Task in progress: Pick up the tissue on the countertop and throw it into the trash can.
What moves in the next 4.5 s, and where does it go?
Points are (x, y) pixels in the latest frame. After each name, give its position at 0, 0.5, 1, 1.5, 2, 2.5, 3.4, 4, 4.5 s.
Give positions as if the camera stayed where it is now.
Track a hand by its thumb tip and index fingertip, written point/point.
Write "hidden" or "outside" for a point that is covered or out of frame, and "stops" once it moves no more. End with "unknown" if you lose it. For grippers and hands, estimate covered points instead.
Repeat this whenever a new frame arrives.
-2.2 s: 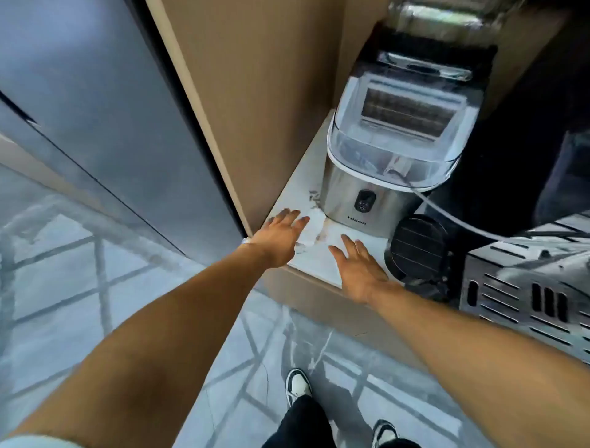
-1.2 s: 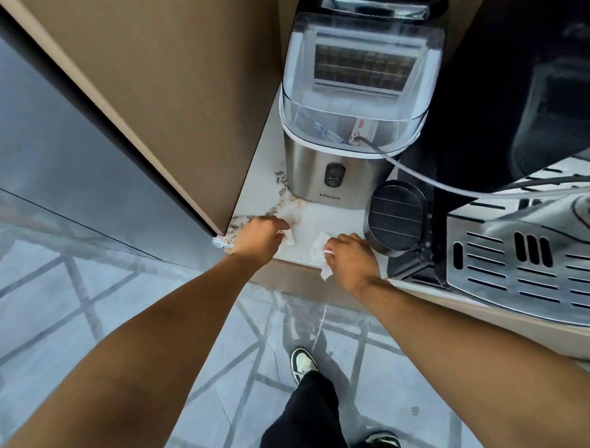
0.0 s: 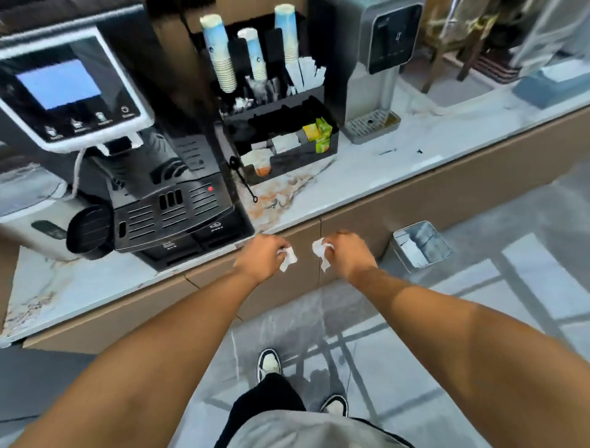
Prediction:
small crumpled white tissue: (288, 258) (368, 204) (411, 169) (432, 171) (453, 197) (434, 230) hidden hidden hidden
small crumpled white tissue: (322, 252) (401, 207) (434, 167) (446, 181) (470, 192) (444, 221) hidden hidden hidden
left hand: (282, 251)/(288, 245) (364, 194)/(369, 193) (406, 164)/(410, 163) (427, 170)/(427, 168) (446, 199)/(445, 197) (429, 234)/(428, 232) (422, 248)/(410, 240) (441, 223)/(421, 217) (469, 186)/(446, 181)
right hand: (334, 256)/(325, 255) (417, 204)/(409, 205) (445, 168)/(438, 171) (455, 178)/(454, 184) (474, 188)/(469, 193) (448, 219)/(446, 223) (428, 242)/(423, 233) (445, 222)/(436, 209) (472, 183)/(466, 174)

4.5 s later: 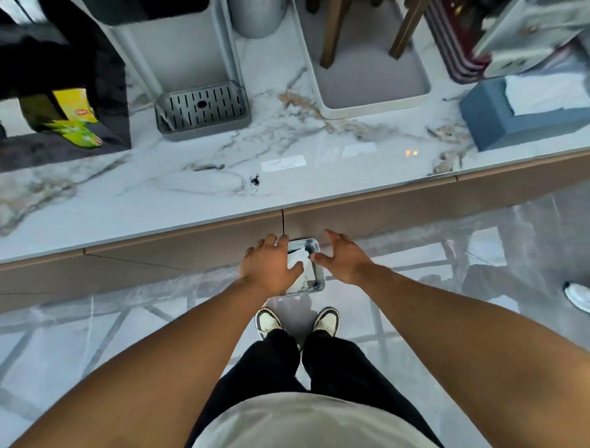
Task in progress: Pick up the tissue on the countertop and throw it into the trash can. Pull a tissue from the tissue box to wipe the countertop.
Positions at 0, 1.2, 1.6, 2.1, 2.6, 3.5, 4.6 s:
rectangular white tissue sheet: (548, 93) (548, 93) (548, 93) (545, 91) (543, 89) (297, 140) (241, 155)
left hand: (301, 260)/(286, 236) (478, 160)/(446, 136) (526, 108)/(513, 93) (525, 99)/(511, 94) (513, 90)/(501, 99) (263, 147)/(261, 152) (213, 170)/(206, 163)
right hand: (312, 253)/(327, 227) (489, 152)/(492, 143) (586, 102)/(578, 100) (571, 95)/(574, 92) (579, 90)/(564, 100) (330, 133)/(330, 147) (267, 143)/(271, 138)

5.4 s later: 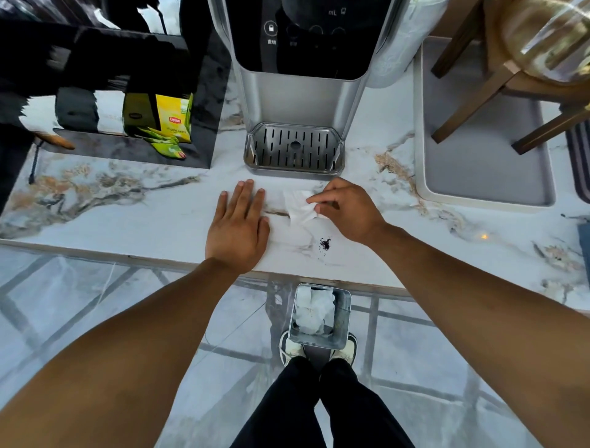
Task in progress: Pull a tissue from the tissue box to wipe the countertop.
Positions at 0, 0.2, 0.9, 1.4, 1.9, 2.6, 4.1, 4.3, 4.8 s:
rectangular white tissue sheet: (300, 205) (302, 205) (326, 244) (325, 217) (336, 278) (309, 201) (282, 205) (291, 265) (371, 179)
left hand: (263, 217)/(258, 190) (264, 217)/(257, 187) (266, 217)/(259, 186) (280, 215)/(258, 187) (281, 216)/(259, 186) (280, 215)/(259, 186) (266, 213)/(258, 186) stops
right hand: (318, 206)/(311, 199) (319, 209)/(309, 203) (339, 248)/(331, 240) (340, 224)/(330, 220) (350, 283)/(341, 277) (325, 199)/(314, 196) (306, 210)/(290, 206) (311, 261)/(297, 259) (391, 188)/(378, 179)

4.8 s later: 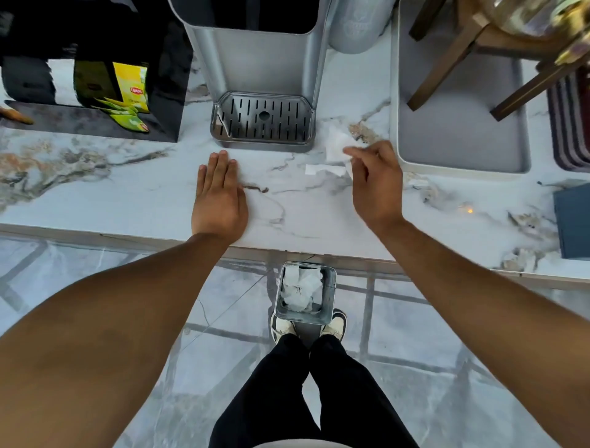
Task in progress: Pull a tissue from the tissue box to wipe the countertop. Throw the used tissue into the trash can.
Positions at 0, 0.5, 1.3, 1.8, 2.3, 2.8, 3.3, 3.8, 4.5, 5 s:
rectangular white tissue sheet: (339, 148) (328, 166) (439, 179) (306, 239) (306, 217) (309, 216) (332, 218) (333, 221) (328, 243) (330, 257)
left hand: (237, 187)/(230, 162) (237, 189)/(230, 162) (237, 187)/(229, 162) (237, 188)/(229, 161) (236, 188)/(229, 162) (246, 196)/(245, 183) (299, 211)/(286, 218) (294, 224)/(287, 214) (288, 245)/(284, 255) (292, 264)/(288, 262)
right hand: (359, 157)/(347, 147) (349, 179)/(339, 169) (449, 197)/(445, 185) (326, 250)/(314, 242) (328, 223)/(318, 215) (335, 218)/(327, 204) (369, 218)/(381, 220) (372, 224)/(382, 220) (365, 246)/(385, 246) (373, 261)/(386, 267)

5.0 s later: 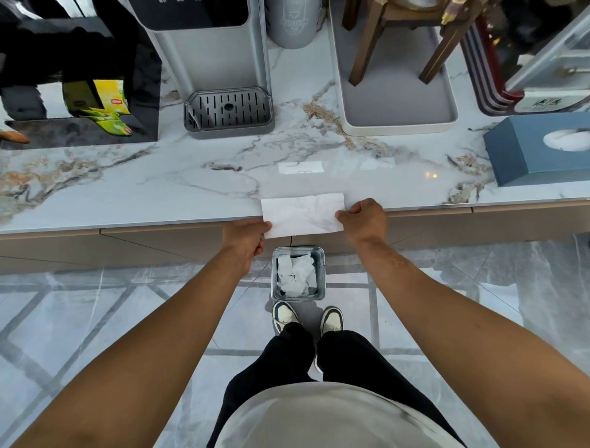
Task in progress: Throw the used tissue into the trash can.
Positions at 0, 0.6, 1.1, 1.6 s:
rectangular white tissue sheet: (302, 215) (309, 245) (307, 276) (300, 275)
left hand: (272, 227)/(267, 226) (273, 262)/(272, 258) (282, 286)/(280, 286) (277, 278)/(278, 278)
right hand: (340, 213)/(351, 215) (345, 244)/(354, 236) (335, 274)/(342, 269) (322, 273)/(324, 270)

